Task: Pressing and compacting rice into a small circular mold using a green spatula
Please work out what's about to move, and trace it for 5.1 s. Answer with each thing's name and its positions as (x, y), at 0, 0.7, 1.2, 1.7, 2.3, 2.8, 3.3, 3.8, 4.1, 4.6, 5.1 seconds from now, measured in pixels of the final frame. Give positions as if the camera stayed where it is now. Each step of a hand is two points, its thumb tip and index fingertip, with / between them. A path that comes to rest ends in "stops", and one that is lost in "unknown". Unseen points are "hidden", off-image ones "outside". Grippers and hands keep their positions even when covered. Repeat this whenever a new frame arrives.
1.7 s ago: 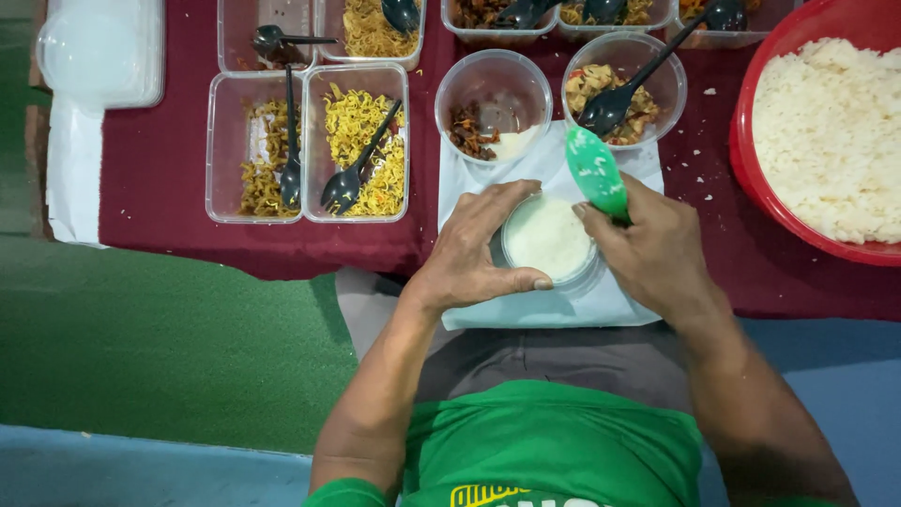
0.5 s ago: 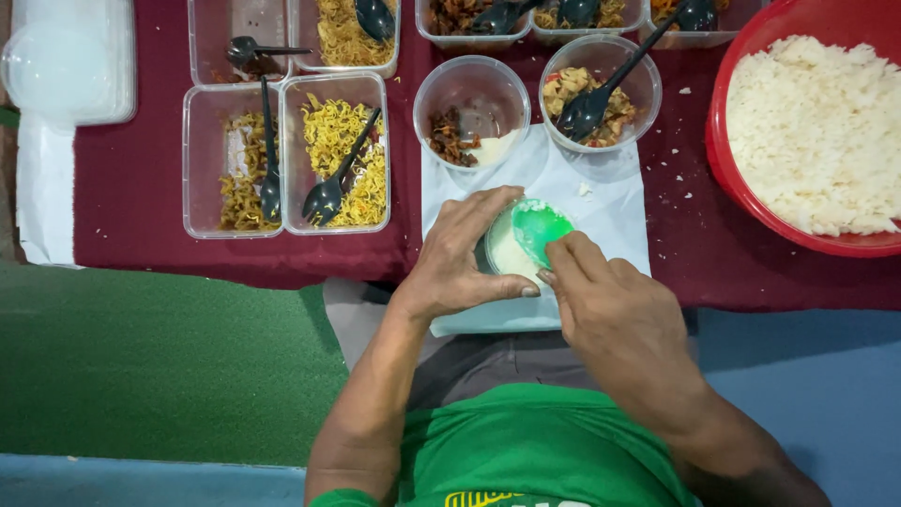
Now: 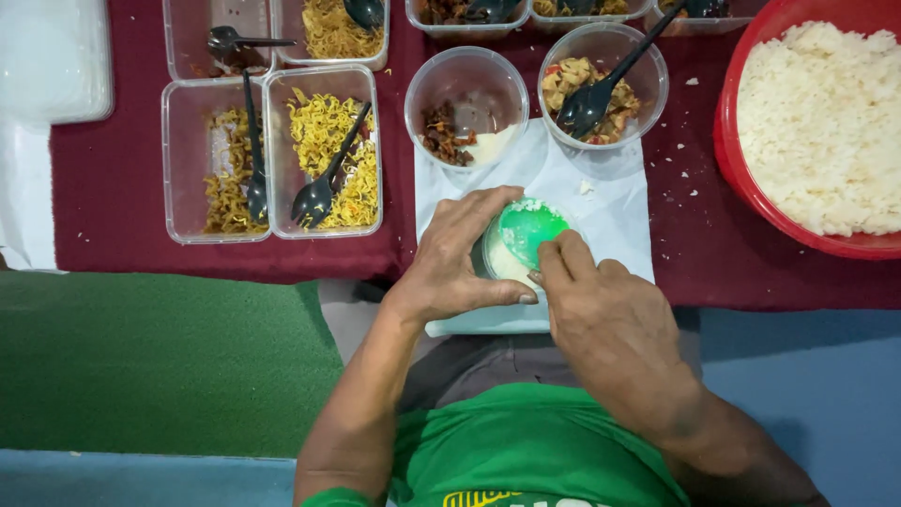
green rice spatula: (535, 237) (528, 236) (527, 240) (535, 240) (593, 208) (598, 199) (547, 230) (536, 227) stops
right hand: (545, 274)/(550, 250) (581, 268)/(555, 252) (571, 254)/(548, 248) (560, 264)/(548, 250) (579, 231)/(595, 242) (583, 219)/(586, 186) (567, 260)/(557, 236) (586, 259)/(558, 233) (577, 257)/(564, 248) (580, 233)/(559, 232) (584, 243)/(544, 233)

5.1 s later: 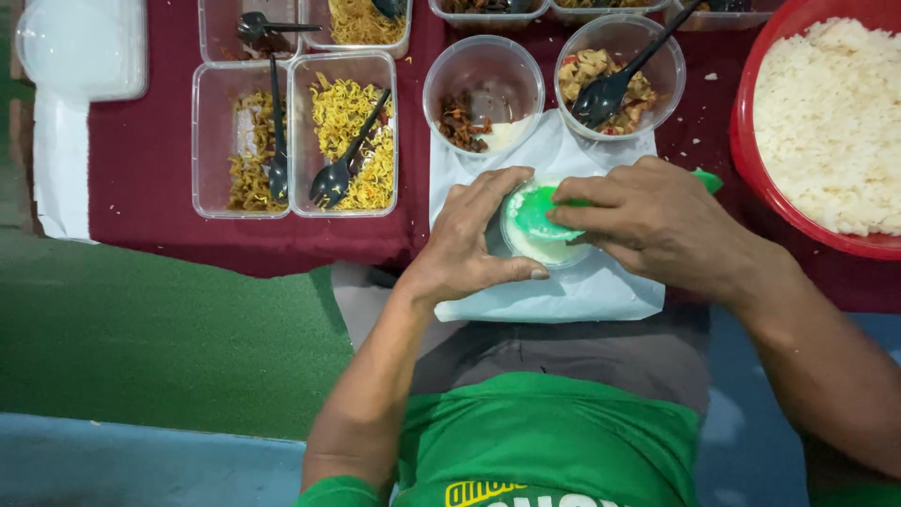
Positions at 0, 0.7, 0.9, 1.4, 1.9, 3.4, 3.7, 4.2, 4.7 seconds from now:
green rice spatula: (543, 214) (625, 213) (611, 195) (602, 199) (555, 220) (536, 220) (532, 220) (632, 190) (605, 193)
left hand: (546, 276)/(527, 173) (550, 281)/(530, 173) (552, 284)/(530, 167) (552, 293)/(533, 171) (546, 292)/(530, 176) (543, 294)/(529, 175) (542, 291)/(530, 178) (545, 293)/(531, 178) (550, 296)/(534, 172)
right hand: (593, 233)/(554, 221) (603, 231)/(613, 240) (594, 212)/(603, 201) (582, 217)/(595, 182) (563, 251)/(573, 240) (577, 246)/(561, 232) (585, 239)/(549, 224) (616, 218)/(636, 175) (587, 212)/(604, 230)

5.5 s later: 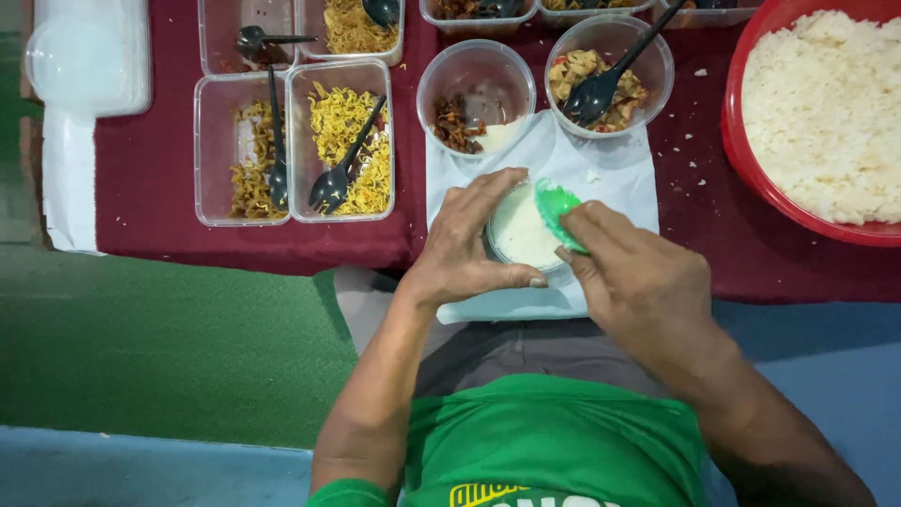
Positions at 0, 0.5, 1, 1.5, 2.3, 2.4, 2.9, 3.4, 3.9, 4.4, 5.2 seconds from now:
green rice spatula: (560, 217) (536, 217) (532, 216) (530, 217) (528, 223) (534, 220) (606, 207) (593, 158) (545, 221) (535, 216) (530, 217)
right hand: (561, 244)/(564, 217) (562, 249)/(554, 217) (574, 264)/(556, 225) (566, 247)/(559, 232) (577, 240)/(537, 226) (565, 248)/(539, 226) (580, 232)/(604, 196) (577, 177)/(588, 149) (553, 255)/(557, 223) (567, 259)/(558, 219) (562, 258)/(556, 236)

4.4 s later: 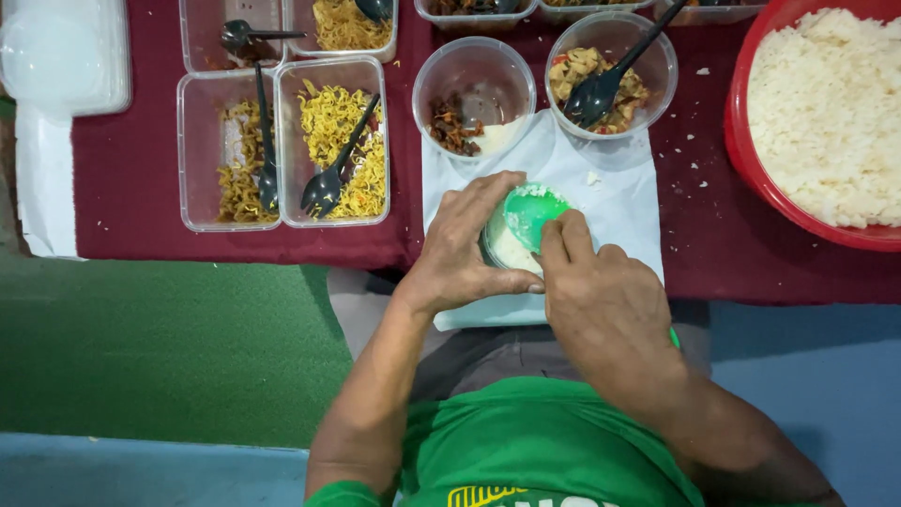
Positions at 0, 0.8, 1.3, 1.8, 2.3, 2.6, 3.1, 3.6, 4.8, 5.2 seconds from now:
green rice spatula: (535, 218) (531, 219) (525, 223) (529, 224) (606, 219) (599, 196) (605, 189) (547, 225) (536, 226) (533, 226)
right hand: (568, 263)/(559, 222) (563, 261)/(557, 239) (564, 242)/(543, 217) (565, 245)/(537, 228) (572, 245)/(604, 190) (579, 220)/(597, 195) (594, 211)/(604, 174) (559, 255)/(559, 228) (576, 257)/(562, 238) (585, 242)/(556, 231)

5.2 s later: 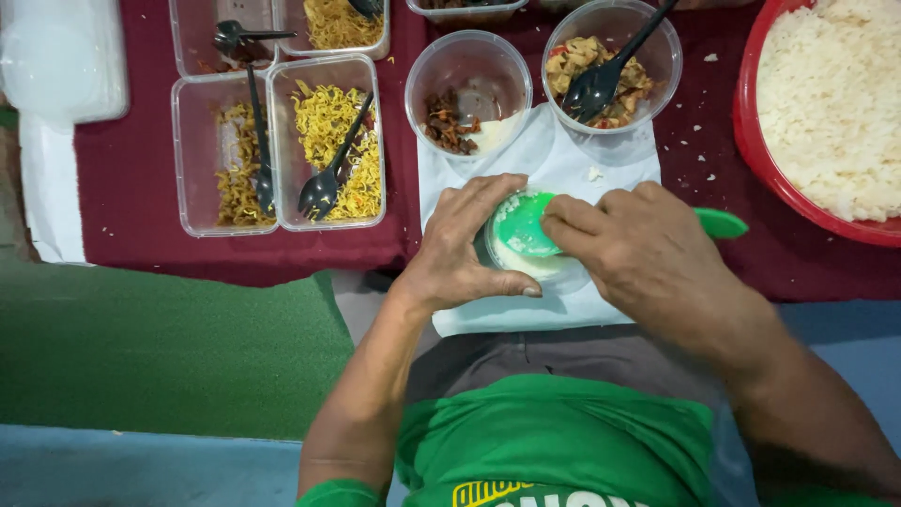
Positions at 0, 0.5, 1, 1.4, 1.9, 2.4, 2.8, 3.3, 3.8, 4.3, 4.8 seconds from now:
green rice spatula: (532, 225) (546, 218) (613, 230) (593, 171) (577, 197) (548, 220) (539, 219) (534, 220) (529, 223) (525, 225) (616, 226)
right hand: (585, 241)/(555, 230) (588, 245)/(548, 223) (574, 248)/(605, 268) (583, 197)/(599, 215) (573, 232)/(582, 200) (555, 257)/(570, 250) (550, 252)/(563, 249) (571, 271)/(564, 250) (569, 259)/(559, 245) (556, 247)/(540, 228) (583, 245)/(610, 218)

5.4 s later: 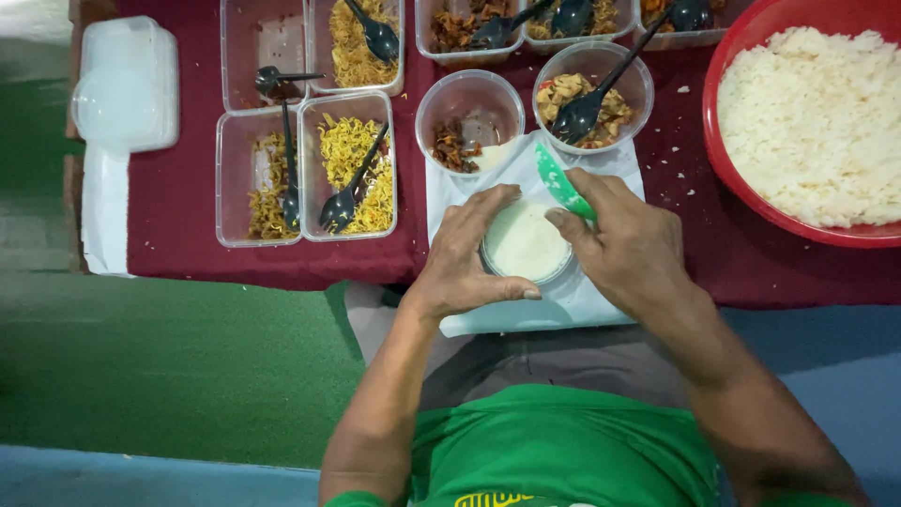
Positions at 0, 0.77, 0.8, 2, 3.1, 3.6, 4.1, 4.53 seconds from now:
green rice spatula: (565, 187) (531, 226) (530, 226) (558, 215) (609, 209) (587, 227) (537, 230) (534, 227)
right hand: (556, 210)/(566, 174) (538, 258)/(543, 234) (537, 258)/(543, 234) (552, 242)/(552, 220) (602, 229)/(604, 202) (582, 249)/(584, 223) (555, 266)/(538, 237) (556, 260)/(541, 233)

